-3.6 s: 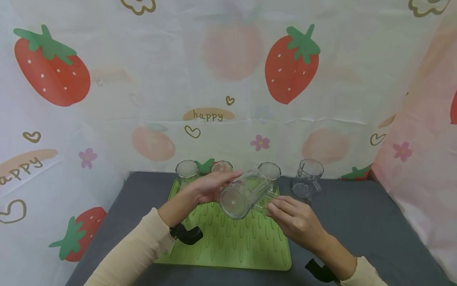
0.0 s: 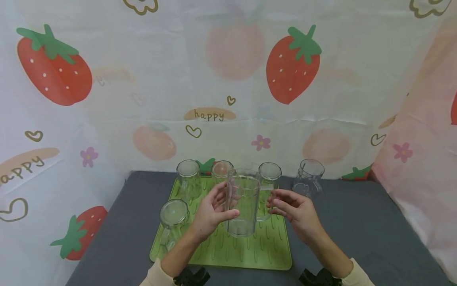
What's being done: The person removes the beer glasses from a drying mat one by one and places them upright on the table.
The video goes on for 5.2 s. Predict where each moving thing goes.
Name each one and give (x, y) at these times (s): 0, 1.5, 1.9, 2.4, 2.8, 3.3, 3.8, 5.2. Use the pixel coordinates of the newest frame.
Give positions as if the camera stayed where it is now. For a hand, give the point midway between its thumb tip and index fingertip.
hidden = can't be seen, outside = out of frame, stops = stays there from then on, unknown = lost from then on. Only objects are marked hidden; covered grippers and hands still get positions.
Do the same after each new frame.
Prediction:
clear beer mug with handle: (243, 203) (247, 201) (254, 191) (277, 172) (296, 161) (317, 152) (331, 150) (353, 165)
left hand: (231, 191) (233, 190) (235, 189) (222, 186) (201, 185) (167, 189) (150, 197) (159, 229)
right hand: (267, 193) (268, 193) (276, 189) (297, 175) (314, 167) (331, 162) (342, 161) (357, 177)

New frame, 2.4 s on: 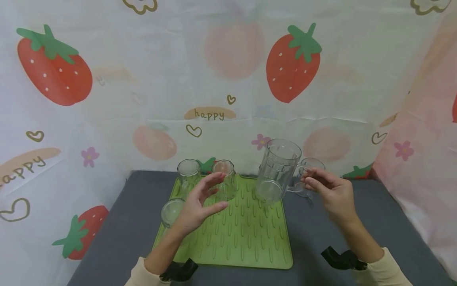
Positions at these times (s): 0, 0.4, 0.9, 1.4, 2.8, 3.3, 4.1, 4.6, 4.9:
clear beer mug with handle: (277, 171) (296, 160) (317, 151) (331, 149) (354, 163) (347, 176) (338, 178) stops
left hand: (222, 185) (201, 184) (168, 189) (151, 197) (160, 228) (164, 233) (164, 238) stops
right hand: (298, 174) (314, 166) (332, 160) (343, 160) (358, 176) (352, 186) (342, 188) (339, 191) (339, 192)

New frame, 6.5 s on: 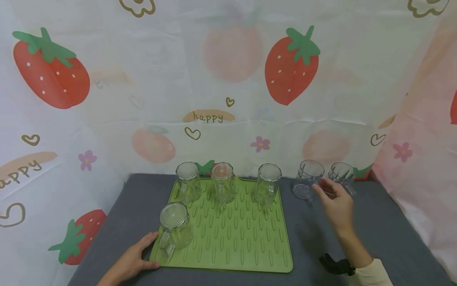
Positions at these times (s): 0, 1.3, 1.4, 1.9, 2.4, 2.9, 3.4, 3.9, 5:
clear beer mug with handle: (177, 225) (177, 225) (177, 225) (177, 225) (177, 225) (176, 225) (177, 224) (180, 223) (185, 218)
right hand: (308, 179) (192, 231) (188, 234) (173, 243) (165, 242) (163, 242) (169, 239) (178, 239) (198, 219)

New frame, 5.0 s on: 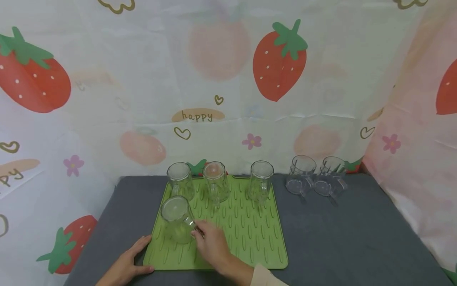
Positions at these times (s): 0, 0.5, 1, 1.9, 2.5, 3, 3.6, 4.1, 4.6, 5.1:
clear beer mug with handle: (179, 220) (186, 216) (195, 210) (224, 201) (242, 197) (249, 193) (252, 190) (253, 188) stops
right hand: (191, 221) (201, 213) (211, 208) (240, 200) (258, 196) (265, 196) stops

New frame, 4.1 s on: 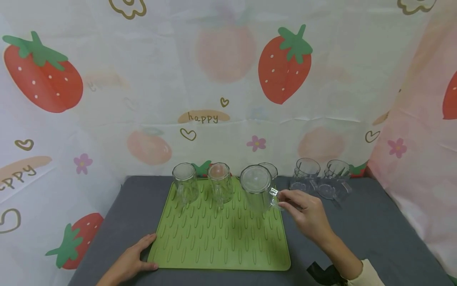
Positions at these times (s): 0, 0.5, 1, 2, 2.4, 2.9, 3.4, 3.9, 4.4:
clear beer mug with handle: (256, 188) (257, 185) (257, 186) (252, 186) (250, 187) (247, 190) stops
right hand: (272, 197) (272, 197) (271, 195) (268, 198) (267, 198) (261, 202) stops

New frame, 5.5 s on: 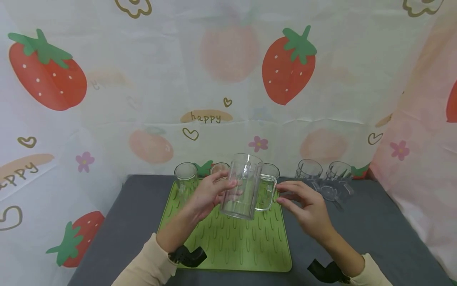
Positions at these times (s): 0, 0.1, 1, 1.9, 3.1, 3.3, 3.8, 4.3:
clear beer mug with handle: (242, 186) (242, 187) (240, 195) (241, 196) (240, 198) (240, 198) (241, 196) (256, 186)
left hand: (230, 173) (229, 174) (228, 185) (229, 186) (228, 187) (228, 187) (231, 188) (227, 188)
right hand: (272, 192) (274, 189) (267, 187) (263, 188) (261, 190) (262, 190) (264, 190) (278, 184)

